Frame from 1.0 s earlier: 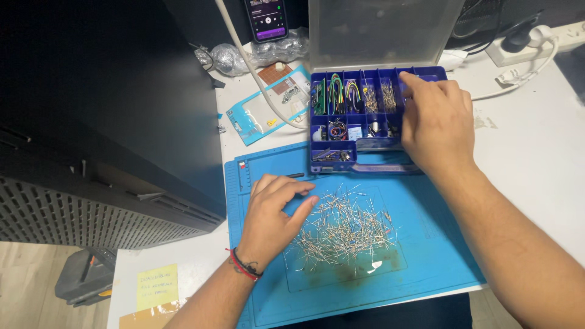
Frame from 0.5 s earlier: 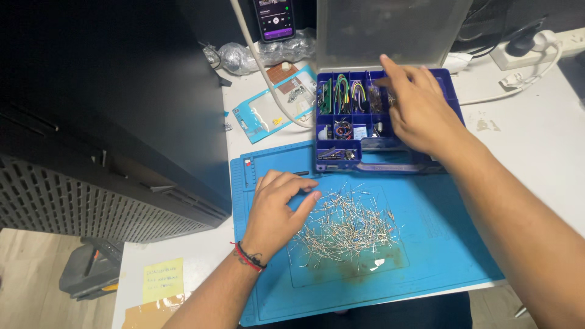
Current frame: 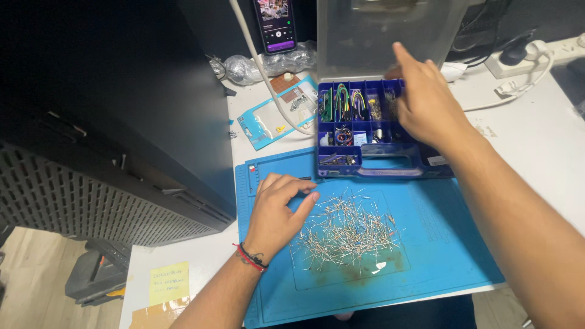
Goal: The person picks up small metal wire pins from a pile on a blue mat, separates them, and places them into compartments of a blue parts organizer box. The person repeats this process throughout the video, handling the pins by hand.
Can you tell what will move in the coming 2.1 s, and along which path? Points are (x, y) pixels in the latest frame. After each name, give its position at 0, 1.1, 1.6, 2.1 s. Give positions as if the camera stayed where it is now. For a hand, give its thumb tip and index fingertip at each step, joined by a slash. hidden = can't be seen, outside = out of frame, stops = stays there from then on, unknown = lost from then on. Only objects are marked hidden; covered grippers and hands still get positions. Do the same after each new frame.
left hand: (317, 195)/(316, 189) (321, 213)/(319, 213) (322, 209)/(326, 202) (321, 203)/(323, 201)
right hand: (409, 101)/(396, 48) (335, 211)/(335, 205) (333, 203)/(338, 203) (332, 200)/(333, 196)

